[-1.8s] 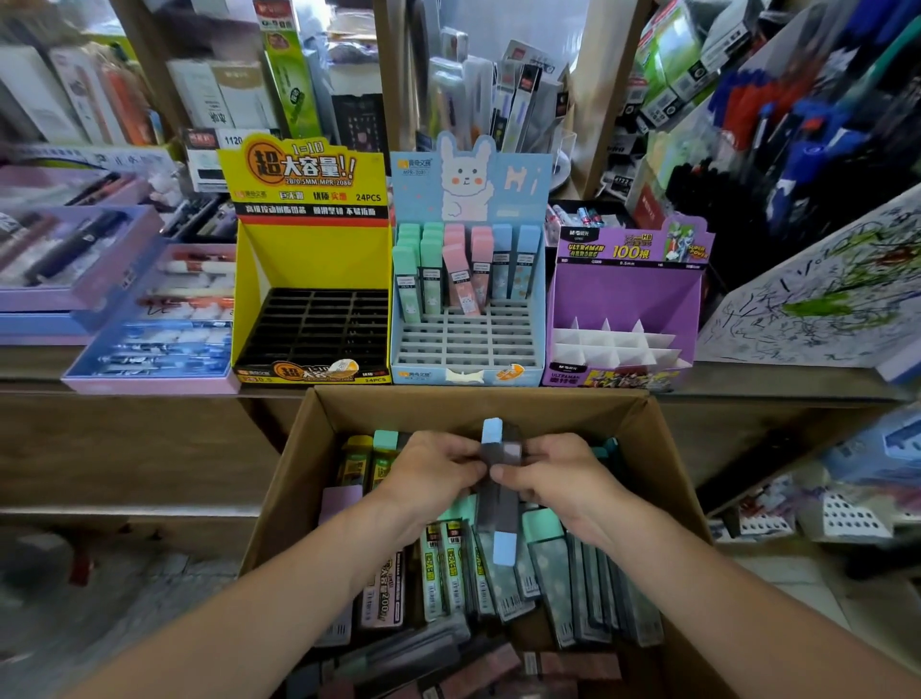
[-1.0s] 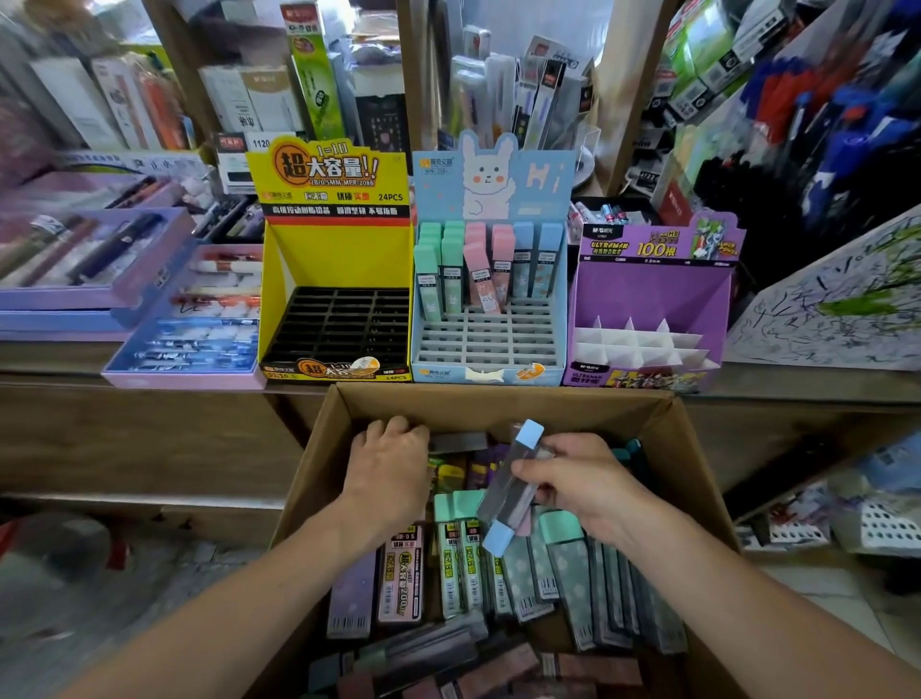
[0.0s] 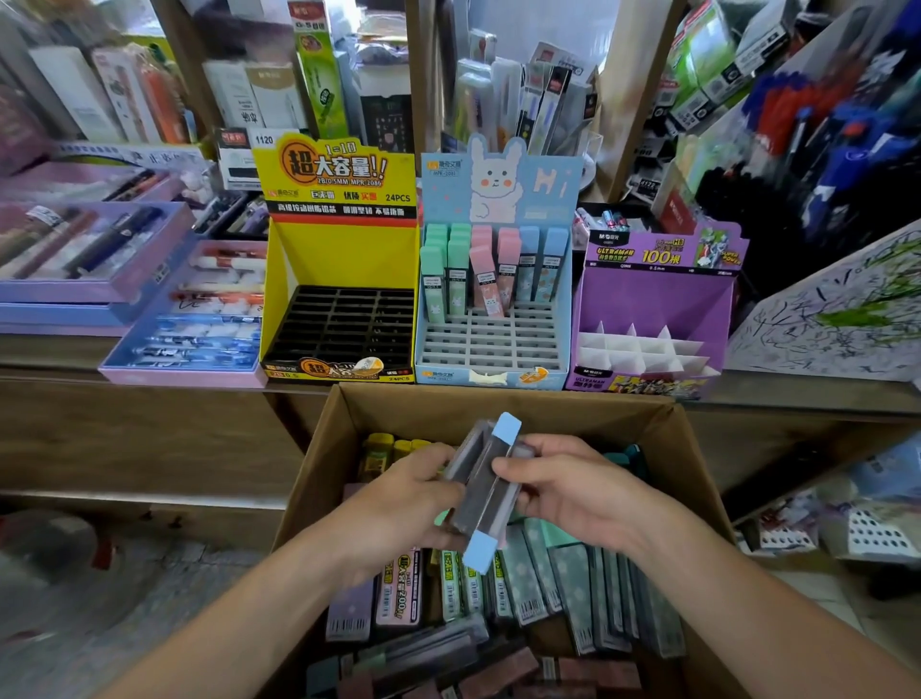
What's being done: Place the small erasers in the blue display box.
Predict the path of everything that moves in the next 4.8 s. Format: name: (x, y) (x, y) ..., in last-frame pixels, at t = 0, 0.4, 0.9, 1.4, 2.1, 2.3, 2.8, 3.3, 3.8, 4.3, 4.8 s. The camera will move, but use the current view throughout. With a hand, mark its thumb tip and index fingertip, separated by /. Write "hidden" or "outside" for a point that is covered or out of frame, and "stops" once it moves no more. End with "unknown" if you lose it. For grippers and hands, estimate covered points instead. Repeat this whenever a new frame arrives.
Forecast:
blue-capped slim case: (494, 523) (471, 529) (478, 473) (478, 453) (486, 482) (489, 477) (504, 362) (548, 252) (546, 268) stops
blue-capped slim case: (486, 470) (465, 458) (439, 456) (404, 419) (411, 416) (417, 416) (381, 415) (377, 427) stops
pink-capped slim case: (497, 515) (472, 511) (437, 505) (413, 464) (410, 459) (414, 460) (380, 462) (378, 466) (377, 460) stops
green-capped slim case: (460, 461) (437, 479) (410, 478) (384, 454) (382, 446) (387, 443) (351, 446) (348, 455) stops
left hand: (465, 488)/(488, 473) (478, 462)/(475, 462) (454, 473)/(466, 471) (433, 441)/(439, 433) (440, 446)/(434, 425) (442, 446)/(441, 426) (388, 428)/(402, 417) (383, 438)/(395, 422) stops
right hand: (491, 471)/(478, 458) (472, 473)/(451, 457) (500, 443)/(498, 441) (488, 486)/(482, 444) (466, 466)/(454, 453) (464, 455)/(460, 445) (520, 337)/(519, 317) (567, 219)/(567, 211) (558, 237)/(557, 227) (557, 241)/(554, 230) (560, 241)/(557, 243)

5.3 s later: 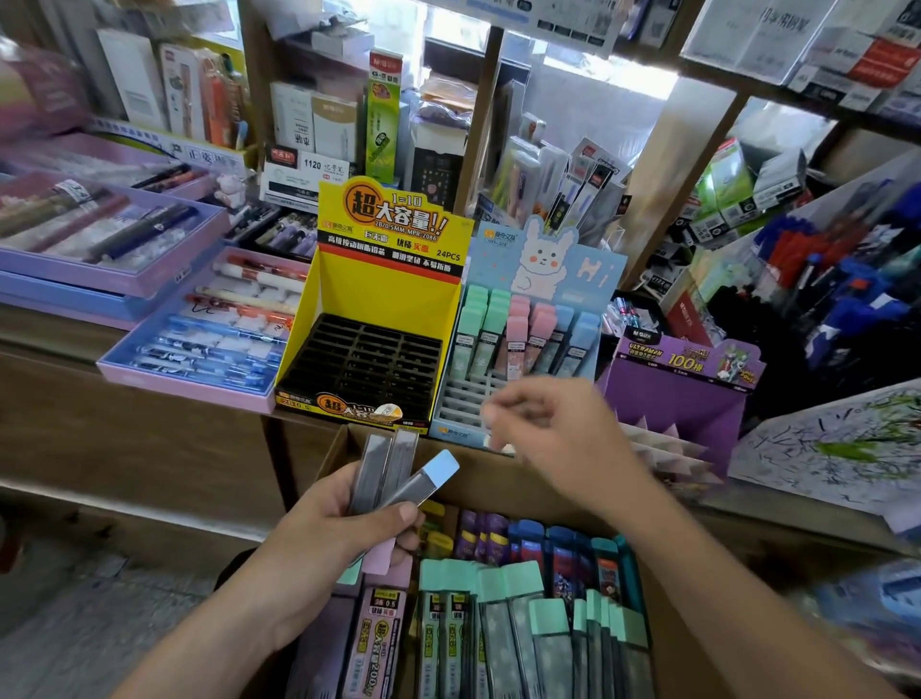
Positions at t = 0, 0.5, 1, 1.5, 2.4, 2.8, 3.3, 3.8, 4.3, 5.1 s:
blue-capped slim case: (413, 491) (420, 480) (445, 475) (563, 343) (575, 355) stops
pink-capped slim case: (391, 497) (388, 498) (389, 495) (389, 497) (389, 496) (394, 496) (402, 494) (421, 480) (420, 487) (513, 382)
green-capped slim case: (363, 506) (359, 505) (358, 504) (360, 504) (360, 505) (365, 507) (368, 512) (369, 512) (347, 490) (359, 500)
left hand: (415, 513)/(420, 480) (410, 496)/(419, 475) (409, 495)/(419, 477) (398, 492)/(412, 482) (399, 495)/(411, 483) (398, 493)/(416, 479) (406, 494)/(424, 484) (400, 489)/(424, 476) (397, 498)/(404, 447) (390, 476)/(410, 467)
right hand: (486, 409)/(482, 420) (449, 441)/(440, 458) (493, 446)/(490, 426) (591, 320)/(588, 307) (572, 323)/(572, 323) (572, 319)/(571, 318) (439, 430)/(432, 433) (459, 433)/(447, 431) (454, 501)/(453, 471) (519, 365)/(517, 353)

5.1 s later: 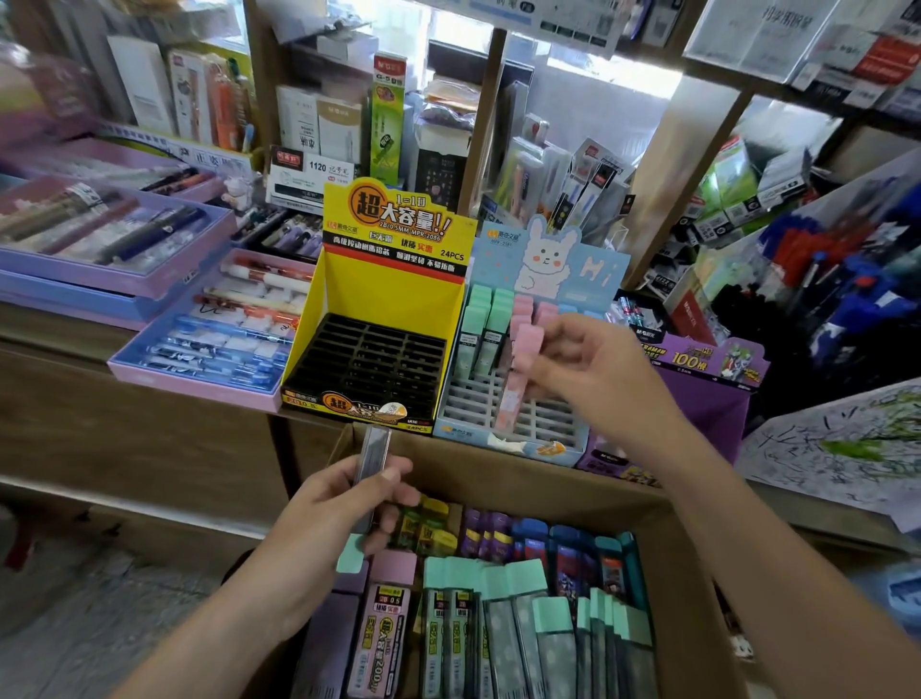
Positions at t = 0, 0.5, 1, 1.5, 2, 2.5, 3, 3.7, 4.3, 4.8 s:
pink-capped slim case: (517, 380) (512, 339) stops
green-capped slim case: (364, 497) (365, 499) (365, 500) (366, 500) (368, 499) (382, 495) (396, 460) (455, 353) (488, 346) (493, 348)
left hand: (395, 473)/(414, 465) (399, 486)/(415, 472) (400, 486)/(415, 473) (399, 485)/(416, 471) (397, 481)/(420, 471) (391, 475)/(421, 452) (397, 483)/(417, 456) (460, 348)/(472, 335) (496, 330)/(503, 313) (507, 325)/(508, 309)
right hand: (522, 363)/(520, 352) (521, 326)/(518, 321) (523, 316)/(522, 311) (523, 317)/(525, 312) (522, 324)/(524, 312) (547, 359)/(538, 343) (581, 515)/(570, 503) (565, 552)/(559, 541) stops

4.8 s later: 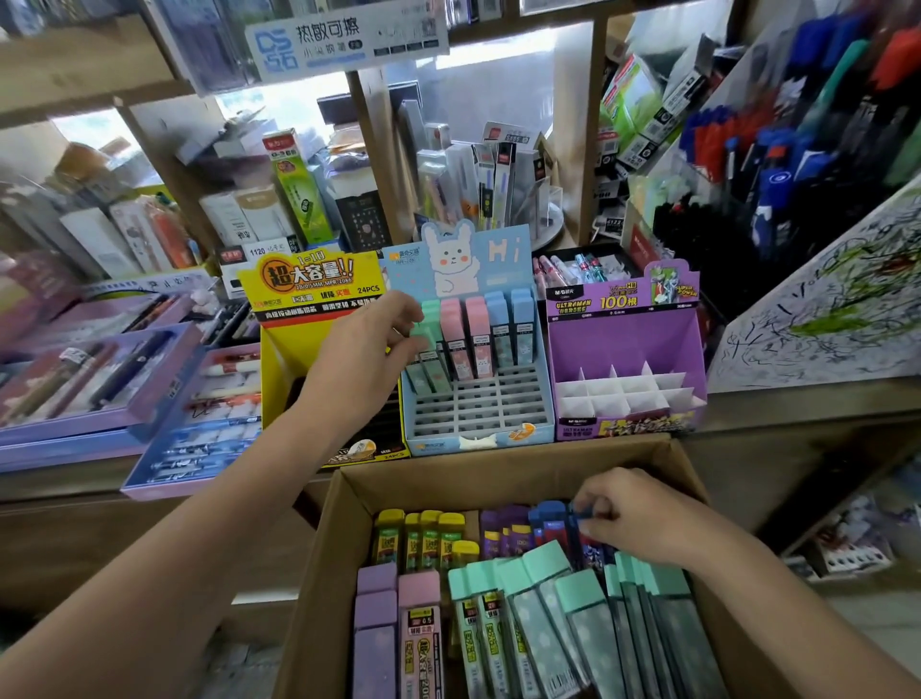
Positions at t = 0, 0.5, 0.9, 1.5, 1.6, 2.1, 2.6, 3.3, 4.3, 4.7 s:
pink-capped slim case: hidden hidden hidden hidden hidden hidden (429, 627) (426, 518) (454, 453) (452, 373)
green-capped slim case: hidden hidden hidden hidden hidden hidden (455, 651) (441, 534) (363, 508) (357, 484)
blue-capped slim case: hidden hidden hidden hidden hidden hidden (466, 666) (437, 563) (344, 527) (337, 503)
left hand: (426, 335)/(423, 320) (426, 342)/(425, 315) (428, 462)/(440, 448) outside outside outside (425, 636)/(430, 613) (437, 526)/(440, 542) (360, 479)/(375, 487) (359, 475)/(369, 483)
right hand: (576, 523)/(568, 515) (577, 521)/(568, 510) (562, 525)/(549, 517) outside/(457, 690) outside outside (469, 635)/(448, 642) (437, 553)/(414, 562) (469, 451)/(461, 449) (462, 380)/(465, 378)

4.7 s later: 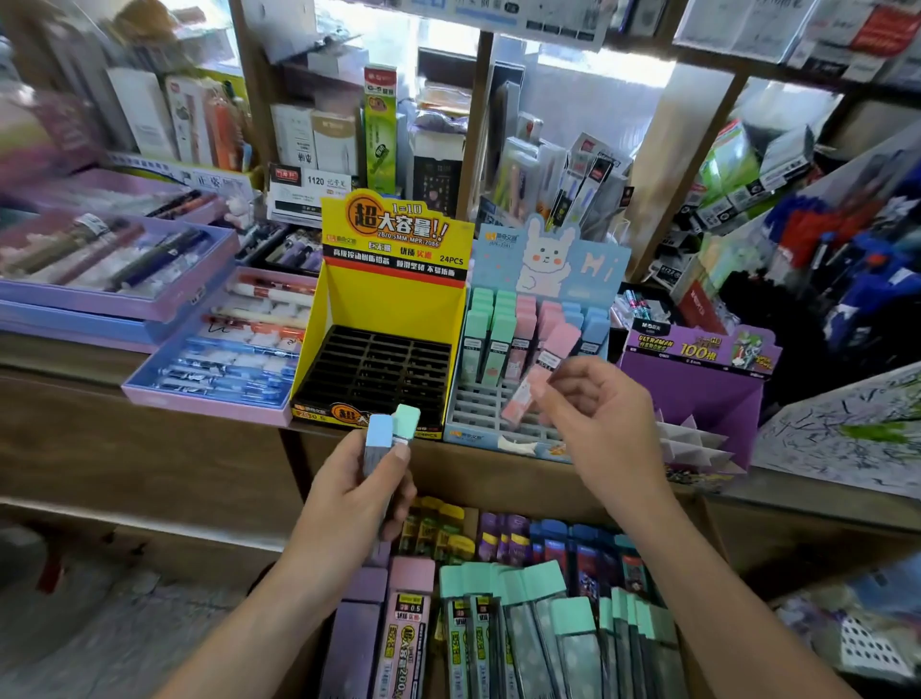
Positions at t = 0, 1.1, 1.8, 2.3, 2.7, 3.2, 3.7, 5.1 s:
pink-capped slim case: (540, 373) (519, 356) stops
green-capped slim case: (397, 454) (398, 460) (421, 469) (493, 374) (507, 355) (475, 359) stops
blue-capped slim case: (376, 468) (377, 479) (391, 487) (379, 478) (378, 477) (382, 477) (398, 474) (585, 349)
left hand: (404, 446)/(412, 457) (402, 452)/(413, 453) (422, 464)/(439, 451) (402, 455)/(418, 444) (386, 442)/(419, 442) (375, 442)/(422, 441) (412, 461)/(423, 443) (451, 549)/(449, 546)
right hand: (536, 382)/(542, 381) (518, 363)/(522, 367) (447, 426)/(443, 420) (530, 347)/(532, 338) (530, 333)/(530, 322) (490, 335)/(484, 324) (497, 351)/(492, 339) (607, 323)/(604, 316)

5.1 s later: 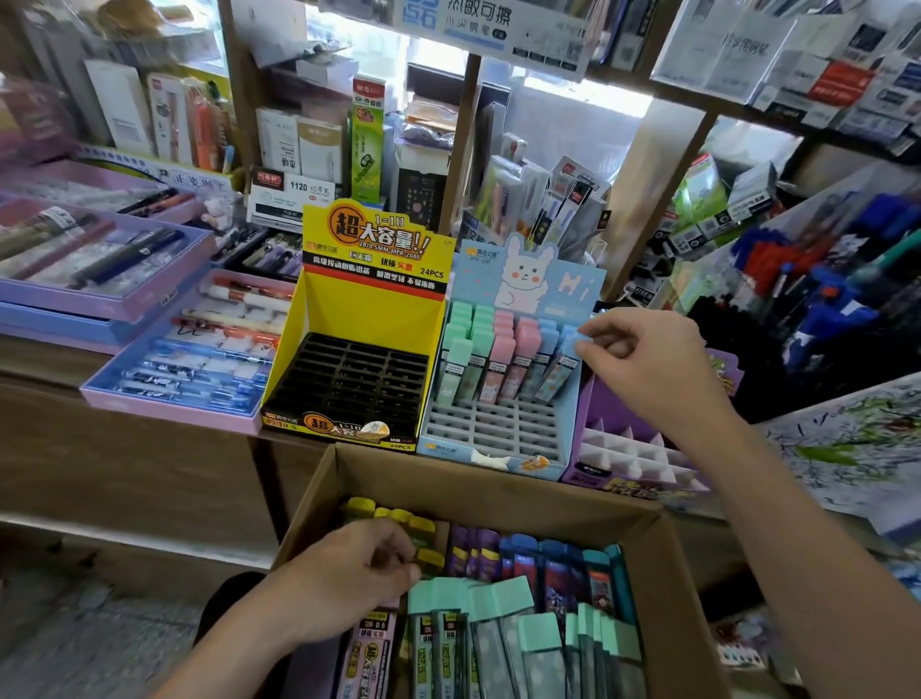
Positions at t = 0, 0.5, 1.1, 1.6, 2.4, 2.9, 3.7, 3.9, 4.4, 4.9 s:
blue-capped slim case: (560, 366) (553, 373) (540, 372) stops
pink-capped slim case: hidden hidden hidden hidden hidden hidden (457, 563) (466, 531) (472, 540) (500, 500)
pair of pink-capped slim cases: hidden hidden hidden outside outside outside (478, 647) (469, 602) (436, 554) (401, 519)
left hand: (421, 565)/(419, 561) (422, 558)/(420, 555) (421, 561)/(422, 554) (411, 654)/(419, 610) outside outside (455, 624)/(450, 598) (480, 601)/(467, 568) (452, 560)/(463, 541) (411, 527)/(422, 511)
right hand: (581, 342)/(579, 335) (567, 351)/(565, 342) (563, 348)/(556, 345) (469, 562)/(462, 545) outside outside (452, 637)/(430, 596) (471, 577)/(438, 548) (467, 566)/(446, 542) (499, 504)/(483, 503)

